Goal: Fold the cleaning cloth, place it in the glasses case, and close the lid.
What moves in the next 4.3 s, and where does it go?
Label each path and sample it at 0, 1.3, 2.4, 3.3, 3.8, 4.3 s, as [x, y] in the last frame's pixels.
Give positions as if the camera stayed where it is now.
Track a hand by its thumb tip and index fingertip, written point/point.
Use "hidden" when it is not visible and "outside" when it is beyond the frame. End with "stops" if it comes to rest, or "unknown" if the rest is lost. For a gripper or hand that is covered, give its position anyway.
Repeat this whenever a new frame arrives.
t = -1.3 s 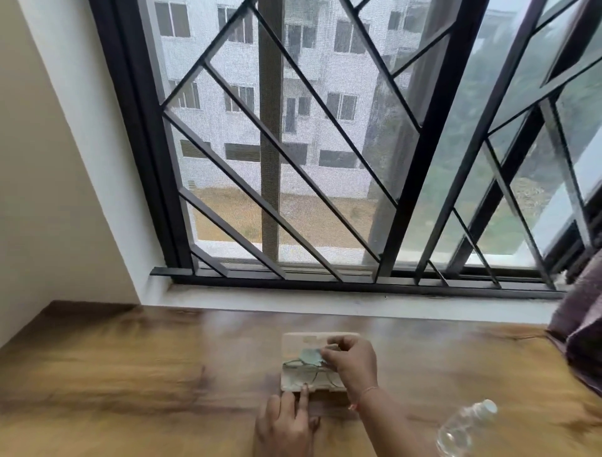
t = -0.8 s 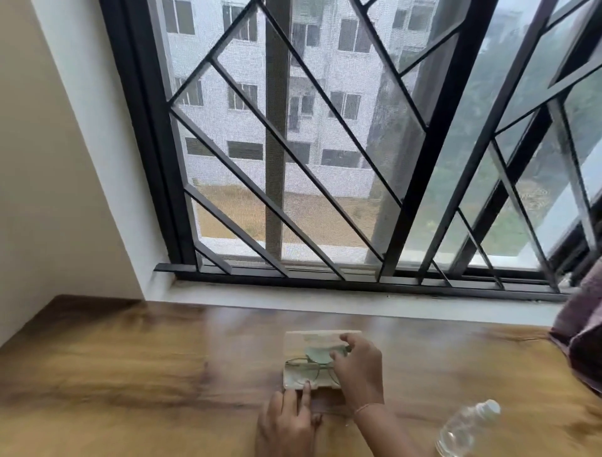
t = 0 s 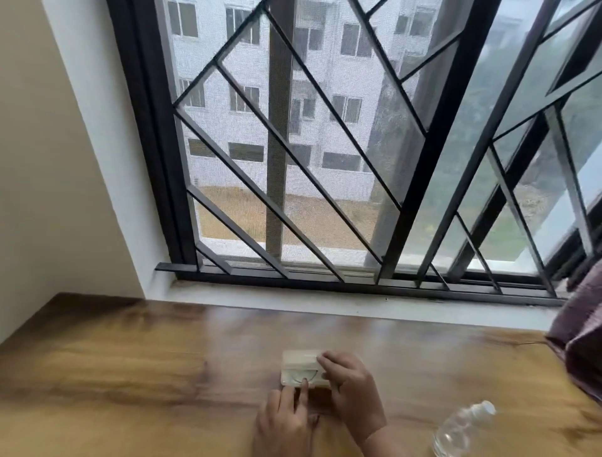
translucent cream glasses case: [312, 369] [323, 373] [229, 364] [223, 375] stops
small clear spray bottle: [460, 431] [460, 431] [460, 431] [460, 431] [461, 435] [368, 354]
left hand: [314, 395]/[305, 378] [295, 375]/[286, 375] [228, 404]/[210, 386] [227, 386]/[200, 387] [453, 443]/[438, 391] [369, 385]/[380, 360]
right hand: [331, 373]/[319, 360] [341, 368]/[352, 369] [251, 333]/[250, 323] [278, 328]/[293, 302] [447, 426]/[488, 385] [372, 337]/[373, 355]

